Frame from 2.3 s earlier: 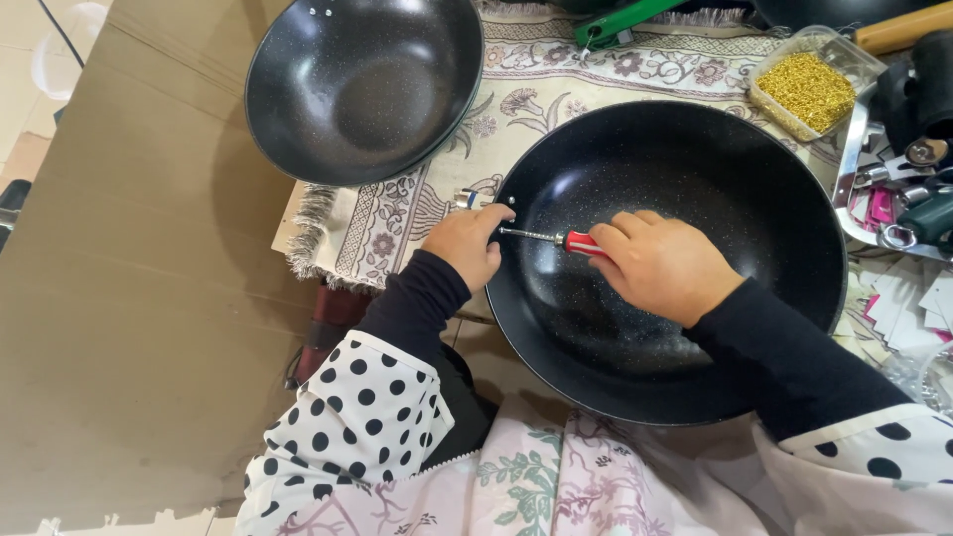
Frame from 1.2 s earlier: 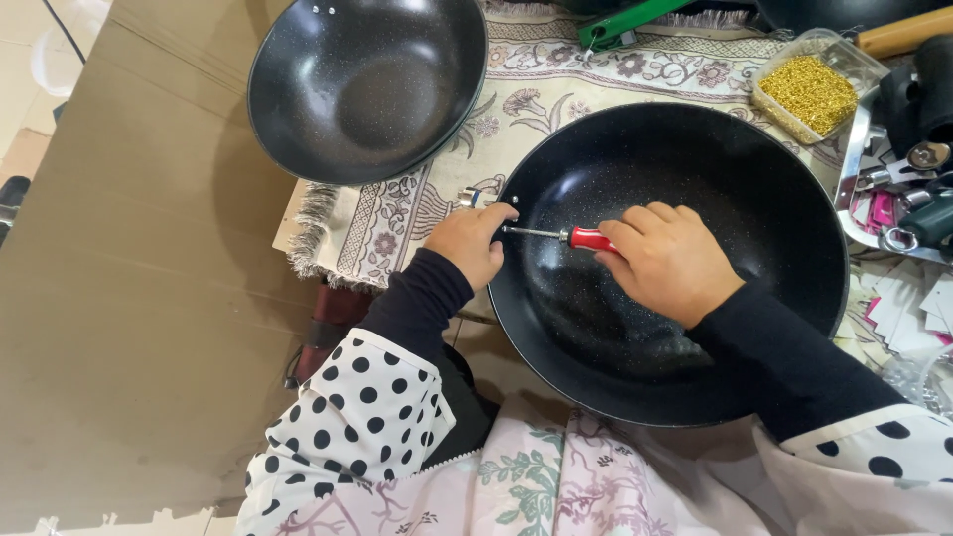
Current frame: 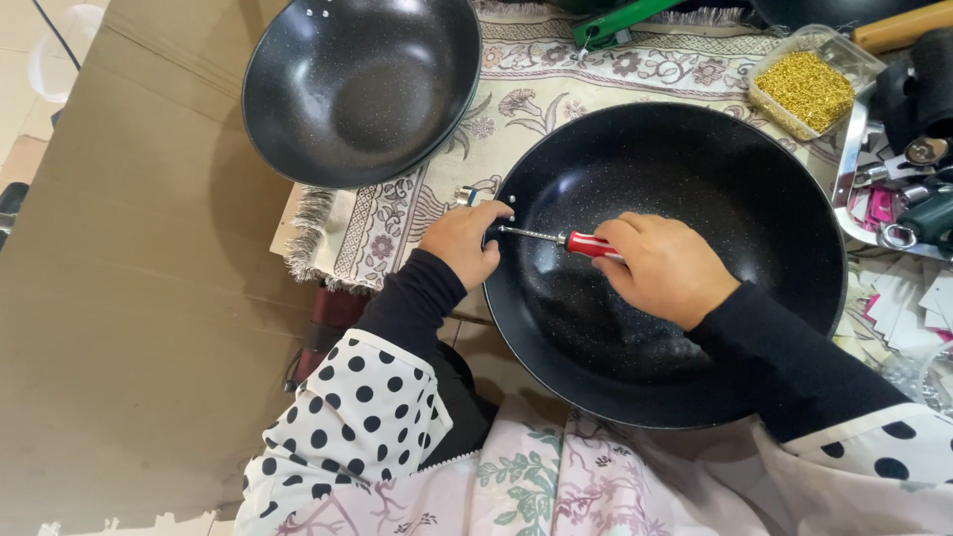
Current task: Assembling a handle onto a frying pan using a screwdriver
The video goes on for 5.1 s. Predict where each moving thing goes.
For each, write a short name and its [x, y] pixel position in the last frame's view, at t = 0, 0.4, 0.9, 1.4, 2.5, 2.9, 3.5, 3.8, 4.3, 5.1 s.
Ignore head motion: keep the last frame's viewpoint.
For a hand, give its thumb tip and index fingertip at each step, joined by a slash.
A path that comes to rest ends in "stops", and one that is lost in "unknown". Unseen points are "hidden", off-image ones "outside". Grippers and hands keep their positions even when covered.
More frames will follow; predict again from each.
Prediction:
left hand: [493, 246]/[507, 213] [491, 244]/[507, 213] [493, 242]/[507, 214] [496, 238]/[501, 216] [495, 238]/[498, 215] [495, 236]/[498, 215] [500, 229]/[507, 211] [500, 225]/[507, 210] [499, 220]/[505, 210] [486, 205]/[486, 203]
right hand: [602, 264]/[601, 237] [609, 282]/[606, 249] [587, 284]/[591, 240] [603, 260]/[598, 236] [588, 263]/[595, 239] [596, 257]/[598, 237] [603, 261]/[600, 238] [590, 261]/[596, 237] [600, 271]/[600, 240] [600, 270]/[597, 242]

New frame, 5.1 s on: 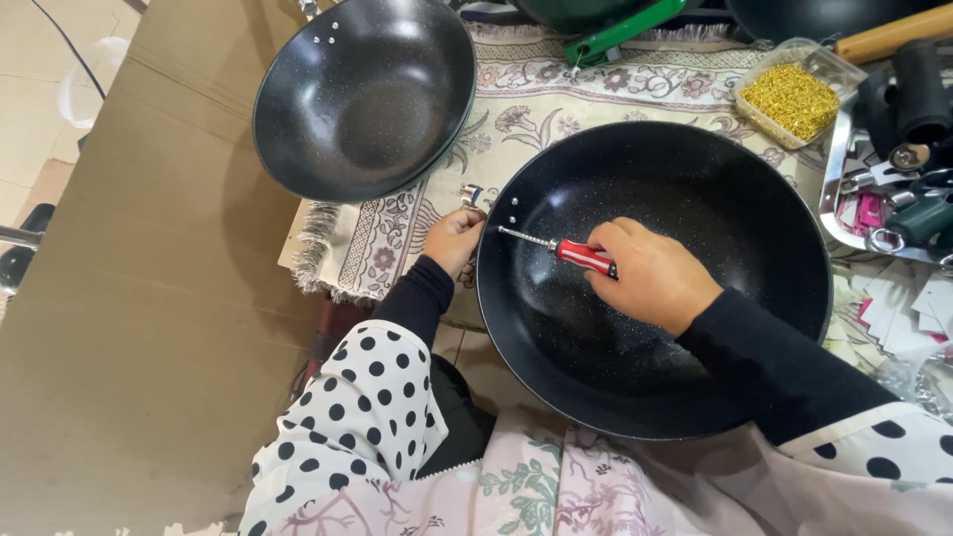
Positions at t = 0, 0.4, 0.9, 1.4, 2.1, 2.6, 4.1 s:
left hand: [486, 217]/[486, 215] [495, 224]/[492, 224] [492, 226]/[486, 228] [496, 234]/[493, 229] [496, 229]/[492, 225] stops

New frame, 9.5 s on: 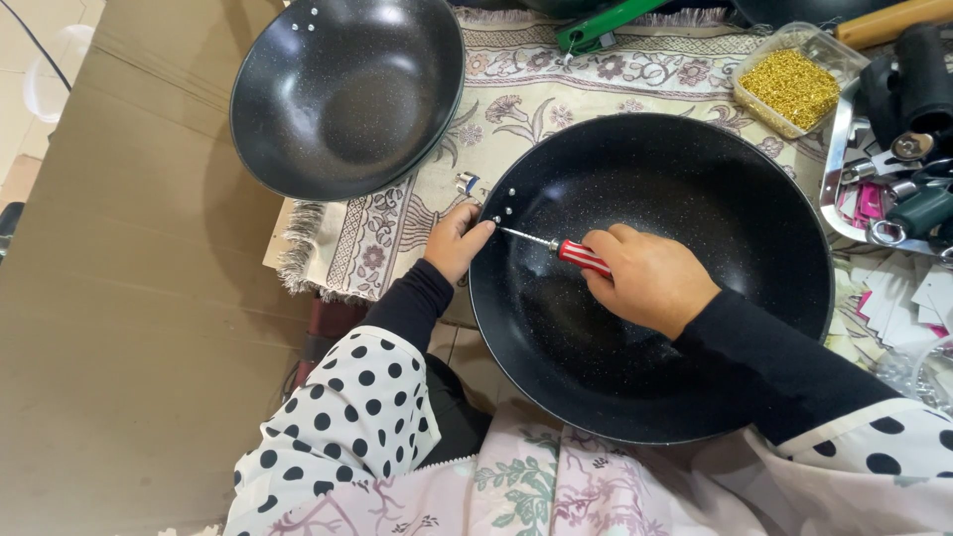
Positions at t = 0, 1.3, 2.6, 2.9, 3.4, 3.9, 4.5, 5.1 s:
red-handled screwdriver: [569, 250] [560, 255] [577, 233] [574, 235] [570, 238] stops
right hand: [588, 274]/[590, 245] [595, 288]/[588, 249] [606, 259]/[606, 231] [604, 261]/[606, 235] [598, 263]/[600, 236] [597, 264]/[601, 236] [602, 260]/[596, 243] [586, 261]/[586, 238]

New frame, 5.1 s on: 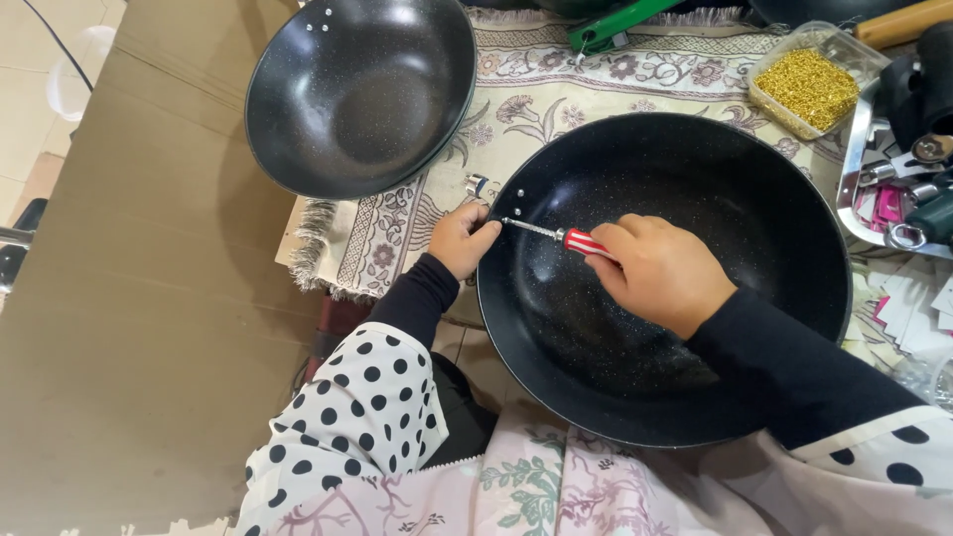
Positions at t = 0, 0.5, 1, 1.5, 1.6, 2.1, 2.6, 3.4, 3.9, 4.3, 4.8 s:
red-handled screwdriver: [573, 238] [574, 244] [578, 239] [577, 251] [577, 250] [575, 252] [576, 254] [571, 259] stops
right hand: [596, 260]/[596, 236] [596, 268]/[599, 233] [602, 264]/[600, 238] [591, 287]/[593, 246] [596, 280]/[596, 245] [586, 275]/[590, 247] [593, 280]/[586, 247] [582, 281]/[581, 253] stops

